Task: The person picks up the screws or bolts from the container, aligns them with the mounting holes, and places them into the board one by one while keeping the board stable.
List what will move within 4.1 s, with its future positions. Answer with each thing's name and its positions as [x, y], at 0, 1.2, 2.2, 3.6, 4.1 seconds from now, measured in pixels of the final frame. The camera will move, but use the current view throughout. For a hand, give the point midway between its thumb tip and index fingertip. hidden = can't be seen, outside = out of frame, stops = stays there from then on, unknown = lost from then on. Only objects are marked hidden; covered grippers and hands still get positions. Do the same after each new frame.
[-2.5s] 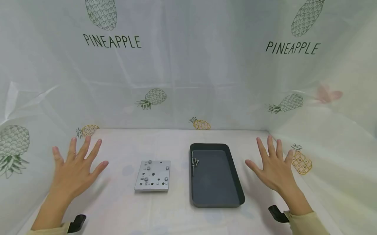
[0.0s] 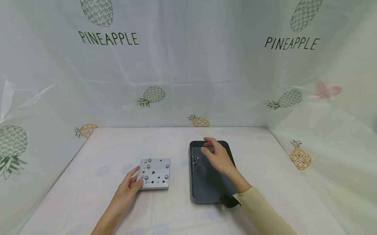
right hand: [204, 144] [202, 153] [199, 158] stops

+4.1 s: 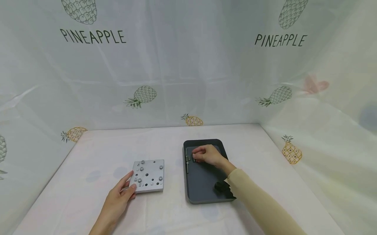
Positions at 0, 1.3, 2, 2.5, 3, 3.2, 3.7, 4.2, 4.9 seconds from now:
large silver screw: [194, 159] [182, 153] [169, 156] [157, 159] [148, 167] [147, 170] [145, 172] stops
right hand: [194, 157] [182, 152] [168, 156] [156, 160] [146, 169] [144, 171] [143, 175] [144, 177] [158, 163]

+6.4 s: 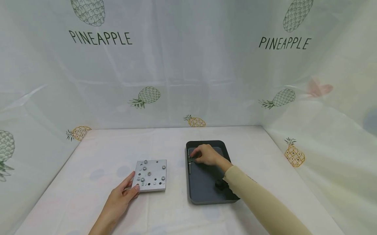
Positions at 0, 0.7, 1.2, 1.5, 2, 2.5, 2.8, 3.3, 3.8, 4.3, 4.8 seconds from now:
small silver screw: [191, 159] [192, 161] [192, 162] [193, 162] [192, 158] [183, 153] [170, 155] [157, 157] [156, 160] stops
right hand: [194, 161] [194, 164] [193, 165] [193, 165] [194, 159] [183, 155] [169, 156] [156, 158] [154, 161] stops

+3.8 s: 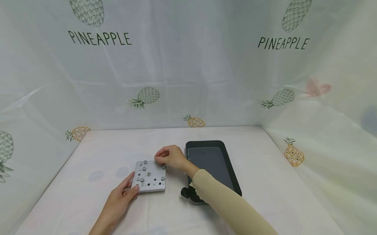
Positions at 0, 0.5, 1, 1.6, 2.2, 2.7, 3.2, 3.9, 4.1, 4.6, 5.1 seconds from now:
thin silver screw: [188, 152] [188, 152] [188, 152] [188, 152] [188, 152] [188, 152] [188, 151] [188, 148] [188, 148] [179, 149] [161, 165]
right hand: [154, 161] [155, 161] [155, 162] [159, 158] [189, 149] [189, 151] [189, 151] [188, 149] [188, 148] [179, 149] [160, 166]

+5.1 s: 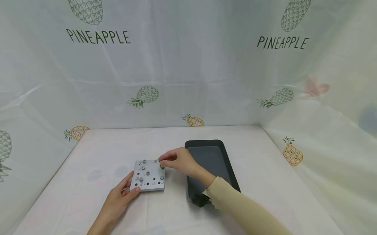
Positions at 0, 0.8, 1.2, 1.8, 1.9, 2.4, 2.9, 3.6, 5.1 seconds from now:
thin silver screw: [160, 164] [158, 180] stops
right hand: [159, 165] [157, 182] [158, 184] [176, 163] [182, 157] [191, 160] [190, 166] [190, 168] [188, 172]

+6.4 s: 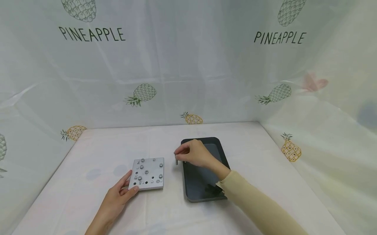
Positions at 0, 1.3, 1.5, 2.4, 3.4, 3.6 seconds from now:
long silver screw: [176, 159] [145, 177] [145, 179] [146, 182] stops
right hand: [175, 158] [143, 180] [142, 181] [150, 174] [187, 157] [187, 160]

